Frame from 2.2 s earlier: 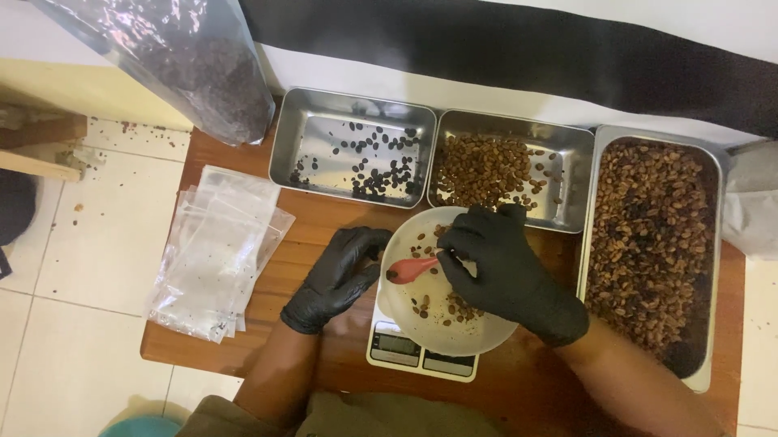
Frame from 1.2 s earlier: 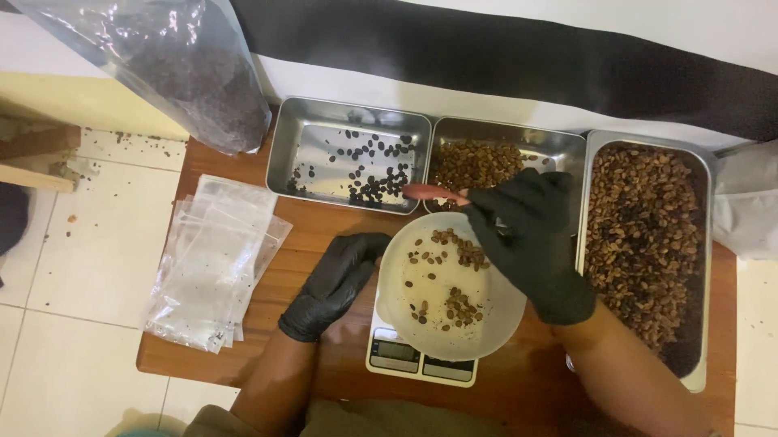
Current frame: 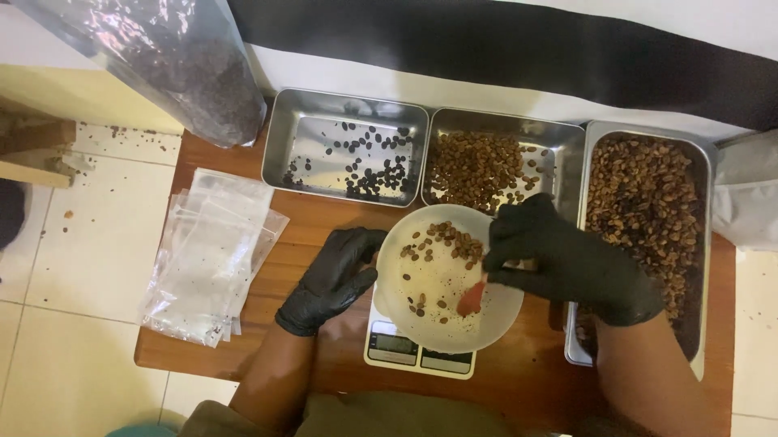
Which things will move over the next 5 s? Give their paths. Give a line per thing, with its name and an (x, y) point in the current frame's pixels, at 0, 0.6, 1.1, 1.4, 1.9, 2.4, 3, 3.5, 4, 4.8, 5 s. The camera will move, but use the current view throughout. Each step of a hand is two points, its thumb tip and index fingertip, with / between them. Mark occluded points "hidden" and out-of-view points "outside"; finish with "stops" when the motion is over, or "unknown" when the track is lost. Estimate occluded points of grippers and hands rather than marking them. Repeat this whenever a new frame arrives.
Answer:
small red spoon: (474, 295) (441, 308) (419, 293) (442, 283) (459, 295) (470, 237) (458, 228) (432, 243) (433, 240) (412, 271) (408, 278)
right hand: (479, 277)/(481, 280) (445, 291)/(448, 289) (431, 283)/(446, 277) (457, 271)/(467, 267) (474, 277)/(481, 273) (495, 233)/(504, 230) (490, 227)/(491, 230) (456, 242)/(459, 237) (457, 233)/(460, 233) (438, 253)/(440, 258) (434, 256)/(434, 261)

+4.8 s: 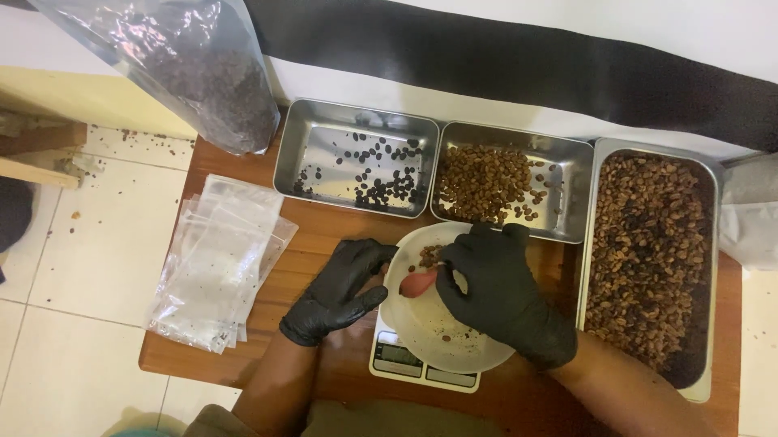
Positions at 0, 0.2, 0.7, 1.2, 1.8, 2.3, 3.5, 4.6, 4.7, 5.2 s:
small red spoon: (421, 283) (417, 290) (448, 213) (447, 201) (471, 229) (503, 257) (440, 266) (452, 311) (469, 294) (545, 194)
left hand: (393, 290)/(402, 254) (393, 289)/(402, 253) (389, 284)/(405, 251) (388, 284)/(402, 257) (398, 289)/(402, 239) (385, 291)/(399, 286) (394, 303)/(403, 297) (388, 305)/(398, 300) stops
right hand: (447, 266)/(449, 271) (443, 268)/(443, 273) (473, 215)/(474, 206) (480, 209)/(475, 199) (509, 233)/(502, 233) (539, 265)/(531, 258) (485, 287)/(471, 275) (476, 311)/(479, 322) (497, 299)/(495, 301) (572, 218)/(574, 211)

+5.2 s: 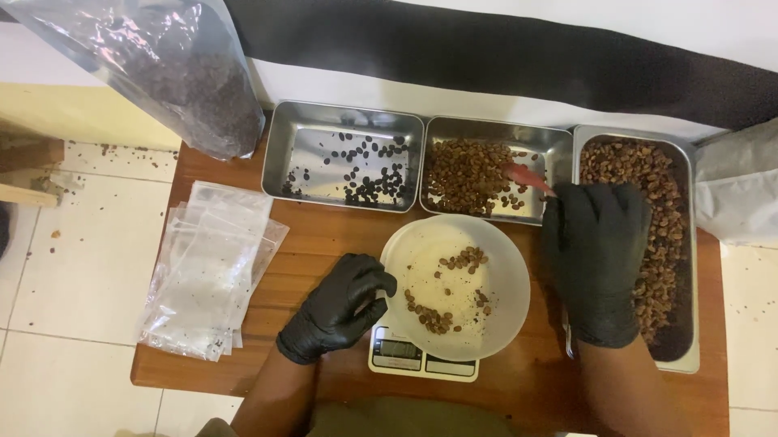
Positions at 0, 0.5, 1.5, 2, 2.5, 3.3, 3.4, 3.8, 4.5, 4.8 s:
small red spoon: (529, 178) (490, 250) (485, 288) (468, 314) (433, 316) (473, 281) (475, 280) (496, 262) (476, 261) (437, 256)
right hand: (557, 200)/(558, 192) (530, 259)/(522, 245) (516, 297)/(514, 290) (502, 316)/(498, 314) (464, 325)/(461, 332) (509, 284)/(501, 276) (513, 284)/(503, 276) (538, 264)/(525, 265) (517, 259)/(514, 254) (473, 264)/(463, 255)

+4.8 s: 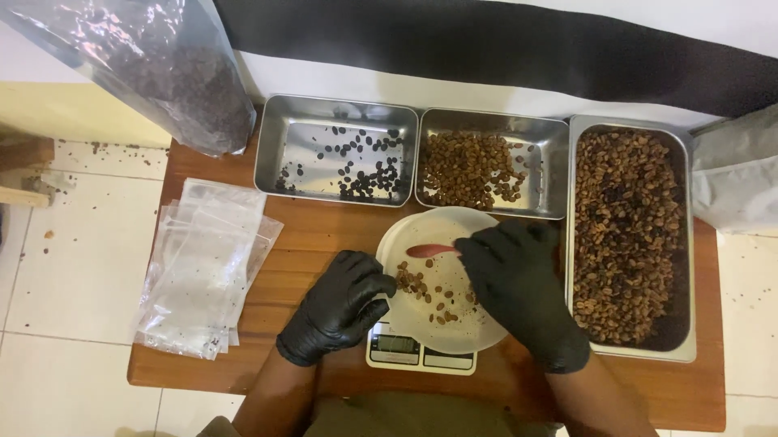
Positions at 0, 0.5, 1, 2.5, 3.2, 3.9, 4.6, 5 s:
small red spoon: (433, 250) (440, 297) (462, 311) (528, 201) (439, 304) (448, 289) (430, 316) (431, 314)
right hand: (469, 257)/(459, 248) (476, 284)/(458, 283) (484, 305)/(474, 300) (570, 211)/(559, 199) (477, 292)/(469, 300) (489, 283)/(483, 285) (464, 330)/(460, 329) (470, 315)/(461, 318)

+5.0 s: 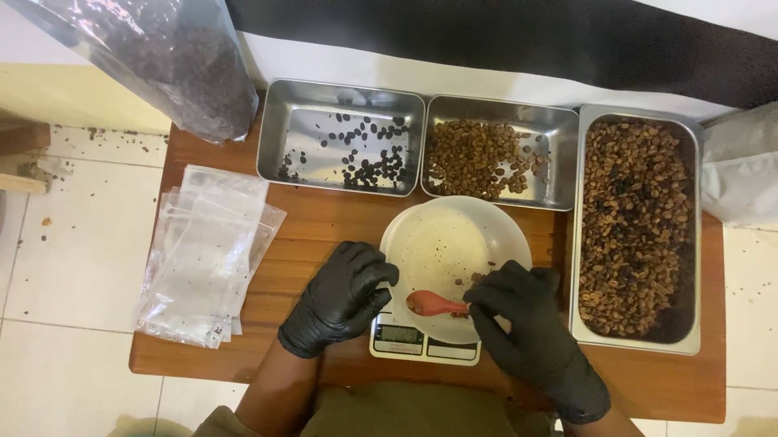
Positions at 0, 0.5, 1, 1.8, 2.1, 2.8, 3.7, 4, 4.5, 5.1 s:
small red spoon: (436, 305) (554, 176) (517, 209) (472, 301) (451, 308) (473, 294) (556, 167) (491, 236) (432, 288) (451, 277)
right hand: (476, 307)/(467, 310) (594, 197)/(583, 204) (545, 218)/(544, 220) (506, 293)/(501, 288) (483, 304)/(478, 297) (505, 286)/(498, 284) (587, 189)/(586, 185) (534, 239)/(529, 232) (477, 287)/(466, 287) (494, 277)/(484, 278)

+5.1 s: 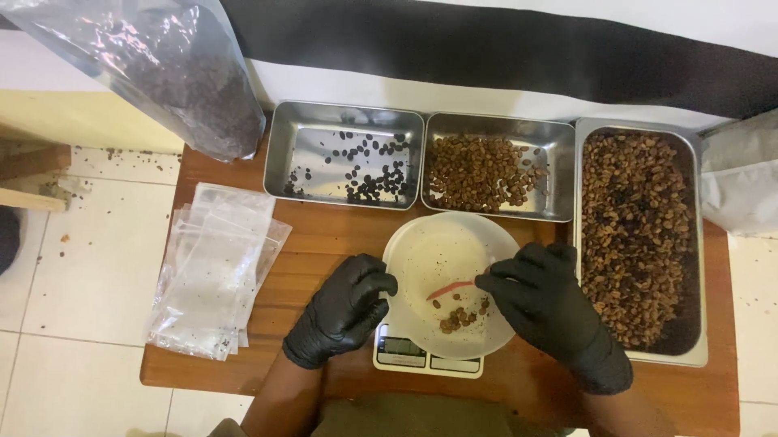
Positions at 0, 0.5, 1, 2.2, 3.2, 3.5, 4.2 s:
small red spoon: (451, 288) (483, 275) (499, 284) (456, 321) (494, 277) (501, 270) (526, 219)
right hand: (493, 288)/(483, 289) (524, 273)/(515, 271) (536, 281)/(525, 275) (497, 318)/(485, 315) (542, 267)/(524, 259) (552, 262)/(536, 256) (559, 241)/(559, 240)

